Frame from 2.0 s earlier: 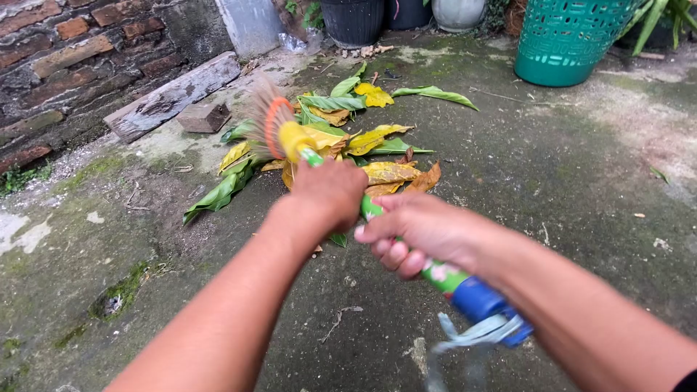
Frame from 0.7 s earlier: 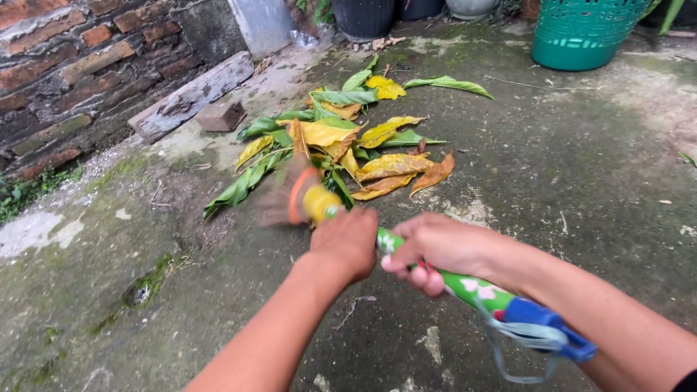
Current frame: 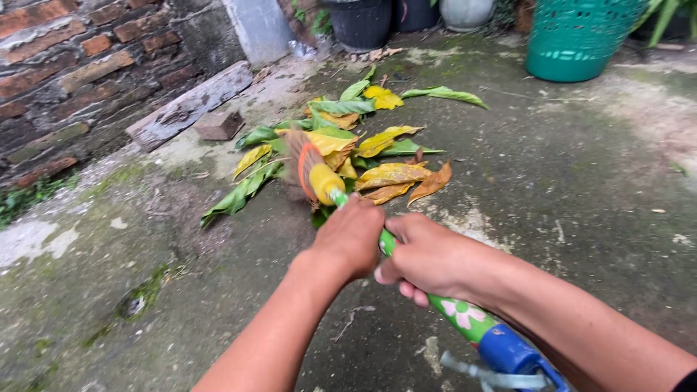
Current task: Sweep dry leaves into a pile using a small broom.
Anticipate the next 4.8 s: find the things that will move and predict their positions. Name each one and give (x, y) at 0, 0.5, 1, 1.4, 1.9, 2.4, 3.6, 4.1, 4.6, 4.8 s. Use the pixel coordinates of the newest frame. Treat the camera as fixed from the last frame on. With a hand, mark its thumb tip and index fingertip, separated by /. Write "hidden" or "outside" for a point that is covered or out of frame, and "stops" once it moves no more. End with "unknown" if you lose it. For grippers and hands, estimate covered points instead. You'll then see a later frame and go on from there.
small broom with green floral handle: (340, 199) (471, 207) (360, 186) (357, 216) (342, 247) (392, 260) (333, 223) (345, 222) (407, 265) (380, 254)
pile of green and yellow leaves: (338, 147) (337, 146) (343, 131) (333, 152) (333, 151) (333, 151) (322, 157) (319, 156) (328, 155) (331, 155)
left hand: (369, 244)/(371, 232) (459, 232)/(457, 213) (354, 201)/(349, 183) (352, 231)/(348, 224) (329, 271)/(331, 251) (324, 261)/(329, 237) (312, 233)/(328, 220) (337, 242)/(344, 229) (342, 265)/(356, 253) (361, 217)/(364, 221)
right hand: (377, 274)/(378, 267) (499, 234)/(491, 230) (353, 214)/(364, 221) (345, 241)/(361, 247) (336, 259)/(350, 258) (330, 251)/(337, 249) (323, 251)/(333, 239) (328, 253)/(336, 248) (345, 241)/(352, 247) (340, 231)/(347, 231)

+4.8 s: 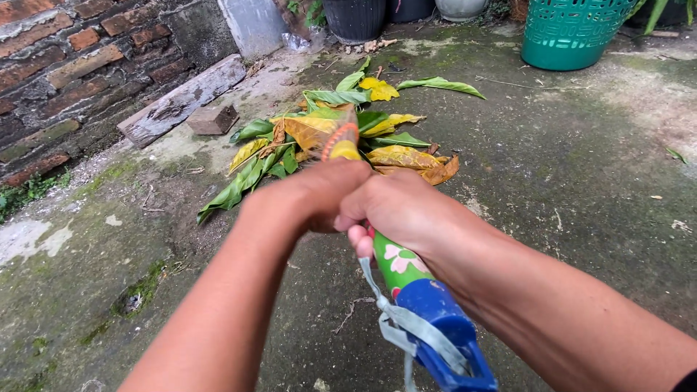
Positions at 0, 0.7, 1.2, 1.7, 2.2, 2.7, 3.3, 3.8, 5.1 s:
small broom with green floral handle: (383, 242) (365, 226) (407, 238) (392, 257) (342, 180) (329, 233) (235, 257) (290, 160) (337, 121)
pile of green and yellow leaves: (332, 139) (313, 140) (336, 137) (328, 139) (336, 128) (314, 148) (316, 146) (334, 131) (333, 125)
left hand: (364, 205)/(367, 209) (353, 190)/(356, 186) (341, 241)/(350, 236) (322, 248)/(333, 242) (333, 188)/(340, 178) (313, 255)/(322, 241) (269, 279)/(268, 262) (293, 175)/(300, 141) (372, 173)/(370, 137)
right hand: (343, 218)/(350, 218) (331, 201)/(335, 205) (351, 227)/(360, 222) (335, 249)/(347, 242) (335, 210)/(334, 199) (324, 262)/(311, 239) (297, 280)/(294, 288) (280, 206)/(293, 200) (384, 187)/(403, 190)

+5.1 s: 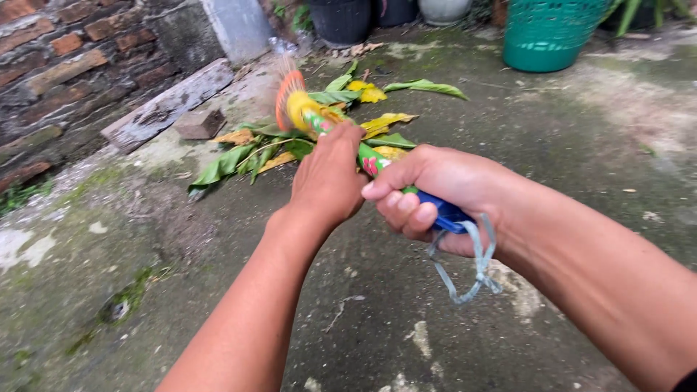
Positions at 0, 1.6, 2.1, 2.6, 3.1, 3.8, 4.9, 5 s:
small broom with green floral handle: (325, 126) (438, 155) (368, 200) (407, 201) (426, 173) (433, 167) (378, 152) (384, 141)
pile of green and yellow leaves: (321, 131) (301, 148) (301, 153) (293, 151) (295, 151) (292, 156) (297, 154) (296, 152)
left hand: (360, 176)/(357, 141) (437, 211)/(436, 201) (379, 259)/(372, 255) (408, 251)/(410, 250) (427, 212)/(415, 211) (413, 182)/(417, 206) (393, 184)/(406, 194) (395, 182)/(405, 193)
right hand: (371, 188)/(389, 190) (397, 283)/(422, 265) (365, 355)/(388, 323) (387, 292)/(391, 284) (384, 229)/(384, 223) (409, 195)/(405, 197) (388, 200)/(392, 198) (389, 199)/(391, 197)

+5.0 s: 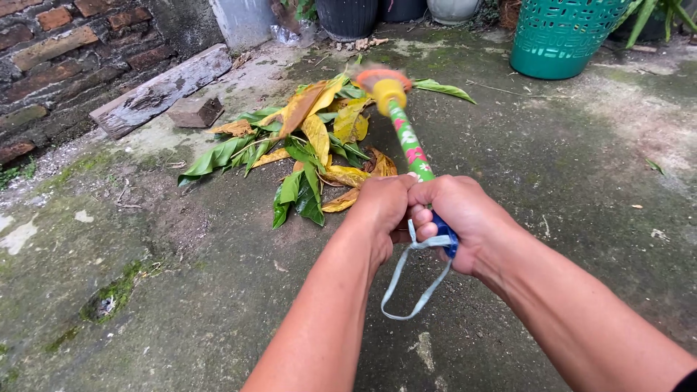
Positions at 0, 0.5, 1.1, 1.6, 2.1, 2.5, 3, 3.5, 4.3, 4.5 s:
small broom with green floral handle: (406, 136) (411, 178) (414, 148) (364, 125) (363, 149) (412, 143) (356, 128) (389, 127) (462, 55) (480, 66)
pile of green and yellow leaves: (310, 142) (320, 141) (290, 144) (244, 134) (268, 140) (305, 150) (353, 141) (363, 116) (361, 95) (368, 94)
left hand: (413, 179)/(424, 192) (410, 210)/(414, 225) (432, 180)/(430, 200) (388, 147)/(392, 159) (381, 177)/(381, 184) (385, 186)/(391, 188) (367, 172)/(371, 173) (386, 168)/(386, 172) (463, 85)/(468, 98) (481, 84)/(482, 96)
right hand: (409, 197)/(411, 195) (395, 234)/(386, 245) (408, 218)/(402, 228) (375, 176)/(370, 187) (363, 195)/(364, 194) (375, 188)/(369, 196) (358, 193)/(347, 195) (371, 185)/(365, 183) (456, 95)/(449, 105) (473, 82)/(467, 96)

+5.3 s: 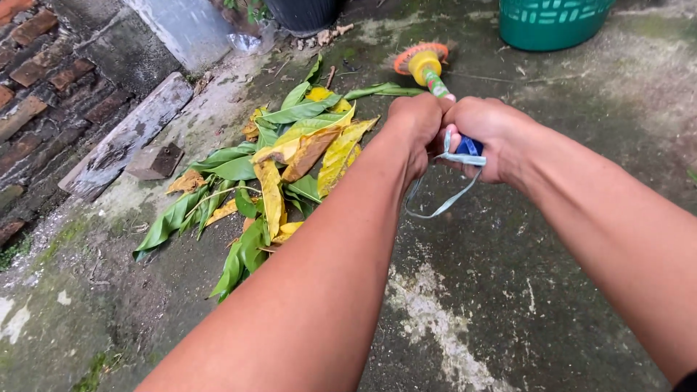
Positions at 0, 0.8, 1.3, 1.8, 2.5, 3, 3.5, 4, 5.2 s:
small broom with green floral handle: (437, 87) (382, 155) (207, 192) (222, 195) (241, 255) (246, 252) (245, 251) (225, 237) (214, 254)
pile of green and yellow leaves: (278, 169) (259, 175) (179, 218) (147, 236) (210, 229) (215, 220) (185, 233) (202, 217) (209, 244)
left hand: (454, 103)/(456, 111) (373, 179)/(368, 193) (232, 228)/(253, 249) (241, 226)/(261, 220) (292, 282)/(298, 284) (293, 292)/(291, 283) (290, 299)/(283, 302) (264, 253)/(276, 261) (258, 269)/(269, 267)
right hand: (442, 120)/(442, 122) (355, 197)/(348, 190) (145, 307)/(147, 338) (214, 255)/(221, 270) (252, 323)/(264, 338) (261, 343)/(274, 342) (283, 336)/(290, 345) (243, 280)/(239, 291) (239, 290)/(238, 308)

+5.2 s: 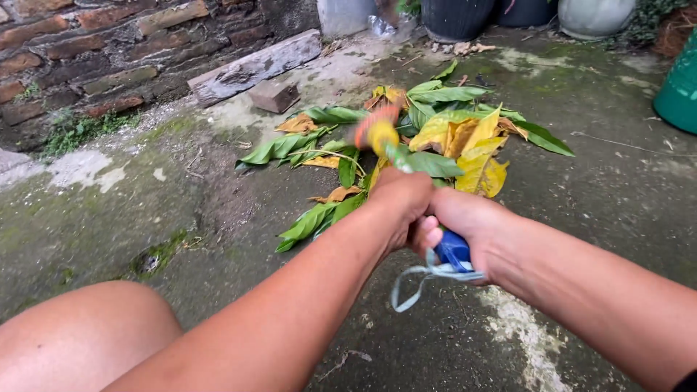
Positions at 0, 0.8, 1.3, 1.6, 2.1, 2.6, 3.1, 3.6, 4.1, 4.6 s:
small broom with green floral handle: (397, 158) (427, 165) (406, 144) (477, 117) (476, 157) (458, 166) (569, 178) (498, 186) (466, 206) (486, 216)
pile of green and yellow leaves: (397, 147) (407, 151) (402, 132) (395, 144) (403, 149) (401, 140) (406, 145) (444, 140) (454, 143) (465, 139)
left hand: (426, 188)/(428, 192) (454, 202)/(456, 209) (434, 173)/(440, 176) (521, 173)/(506, 190) (520, 211)/(503, 224) (503, 210)/(483, 212) (449, 154)/(462, 170) (383, 156)/(398, 170) (377, 145)/(393, 172) (394, 164)/(405, 181)
right hand: (411, 197)/(413, 209) (438, 191)/(439, 200) (418, 174)/(417, 183) (483, 205)/(482, 214) (477, 237)/(485, 242) (469, 241)/(479, 258) (578, 209)/(587, 217) (525, 219)/(531, 219) (499, 235)/(502, 235) (642, 290)/(577, 260)

